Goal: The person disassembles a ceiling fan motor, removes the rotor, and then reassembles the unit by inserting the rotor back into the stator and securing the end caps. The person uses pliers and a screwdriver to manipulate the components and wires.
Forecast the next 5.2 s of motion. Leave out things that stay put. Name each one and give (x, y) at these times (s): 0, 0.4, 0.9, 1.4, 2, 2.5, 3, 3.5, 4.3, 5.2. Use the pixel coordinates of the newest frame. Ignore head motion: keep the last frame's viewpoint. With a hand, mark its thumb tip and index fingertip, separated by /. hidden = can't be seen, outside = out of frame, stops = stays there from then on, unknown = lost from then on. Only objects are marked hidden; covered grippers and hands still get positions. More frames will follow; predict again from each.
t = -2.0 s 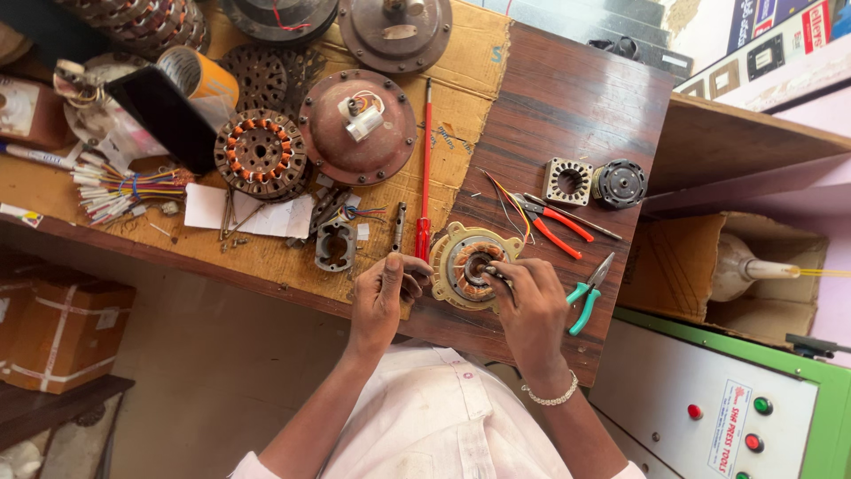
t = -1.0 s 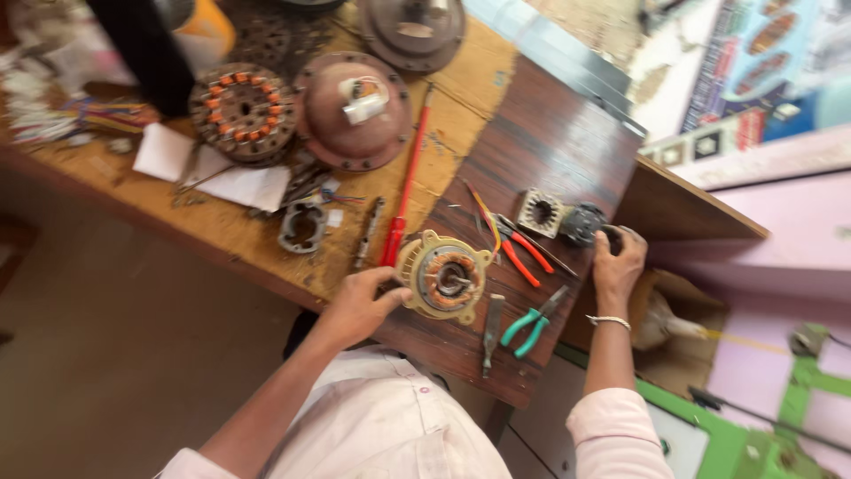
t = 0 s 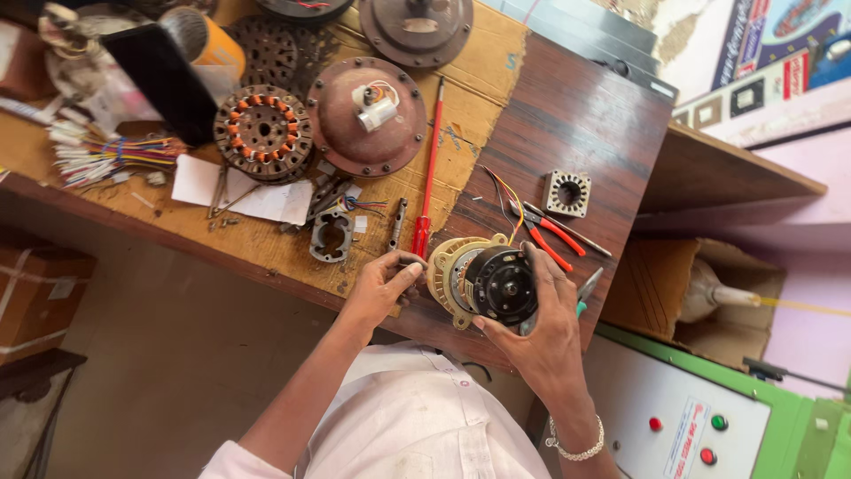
black motor end cap: (504, 285) (491, 282) (480, 284) (472, 284) (479, 281) (486, 280) (484, 287) (483, 286) (487, 288) (494, 310)
left hand: (417, 267)/(424, 267) (414, 266)/(421, 269) (436, 278)/(443, 261) (439, 283)/(444, 257) (441, 283)/(444, 260) (443, 288)/(445, 272) (441, 289)/(443, 276) (440, 290)/(442, 276) (431, 263)/(436, 261) (438, 290)/(436, 273)
right hand: (474, 321)/(534, 242) (464, 316)/(527, 245) (455, 324)/(510, 247) (449, 310)/(501, 251) (455, 310)/(511, 255) (456, 317)/(521, 255) (455, 323)/(516, 258) (459, 322)/(510, 256) (475, 337)/(537, 261) (520, 323)/(519, 313)

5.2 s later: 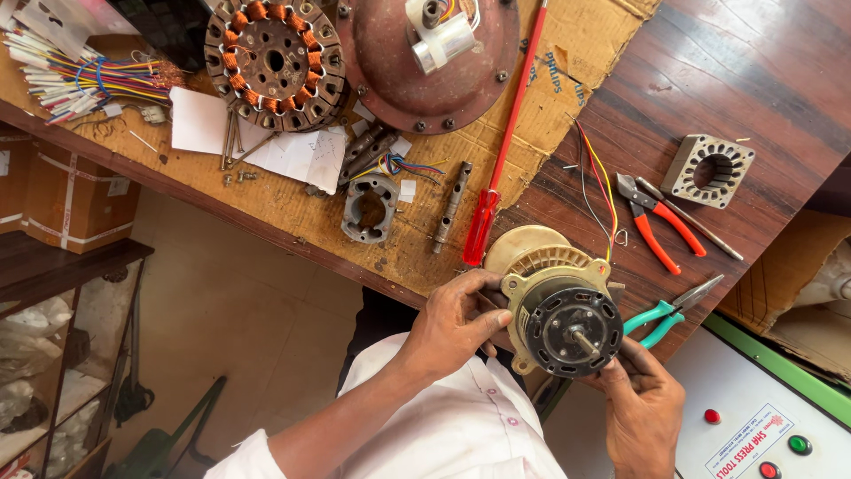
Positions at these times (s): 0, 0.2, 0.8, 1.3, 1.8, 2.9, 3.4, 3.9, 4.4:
black motor end cap: (573, 330) (574, 335) (582, 327) (570, 326) (572, 337) (609, 355) (600, 355) (575, 341) (575, 333)
right hand: (606, 355)/(604, 335) (609, 359)/(609, 337) (607, 351)/(610, 331) (629, 365)/(657, 325) (518, 365)/(607, 298) (551, 381)/(681, 359) (541, 386)/(646, 330) (526, 369)/(617, 302) (522, 356)/(624, 300)

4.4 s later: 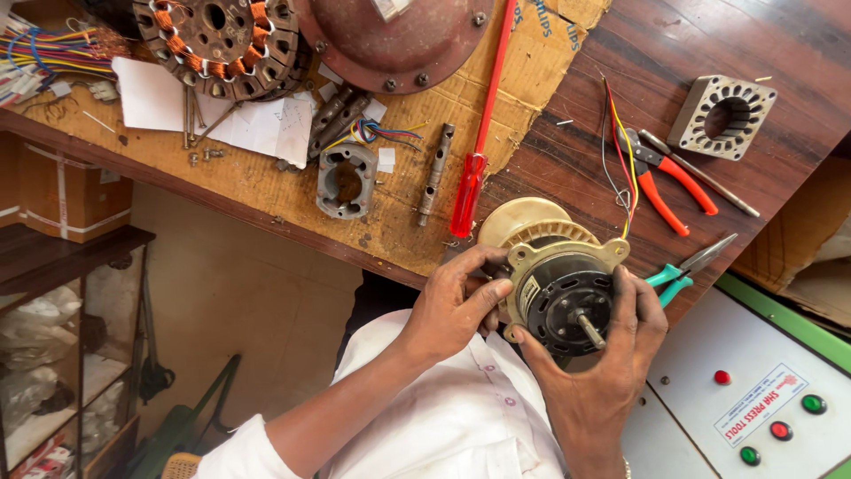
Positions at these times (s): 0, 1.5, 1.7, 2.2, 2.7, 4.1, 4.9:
black motor end cap: (573, 309) (581, 307) (575, 309) (573, 298) (573, 298) (564, 291) (578, 279)
fan motor with beige housing: (551, 270) (556, 273) (548, 275) (540, 271) (540, 271) (548, 256) (553, 247)
steel shaft with holes: (436, 174) (436, 174) (436, 174) (436, 174) (435, 198) (789, 384) (832, 409)
left hand: (506, 286)/(509, 260) (511, 283)/(512, 254) (514, 283)/(518, 251) (476, 261)/(475, 237) (435, 224)/(424, 194) (542, 302)/(518, 194) (544, 303)/(490, 204)
right hand: (517, 335)/(624, 273) (524, 329)/(619, 271) (517, 326)/(607, 273) (686, 344)/(692, 320) (775, 362)/(765, 341) (742, 357)/(820, 357) (757, 363)/(798, 370)

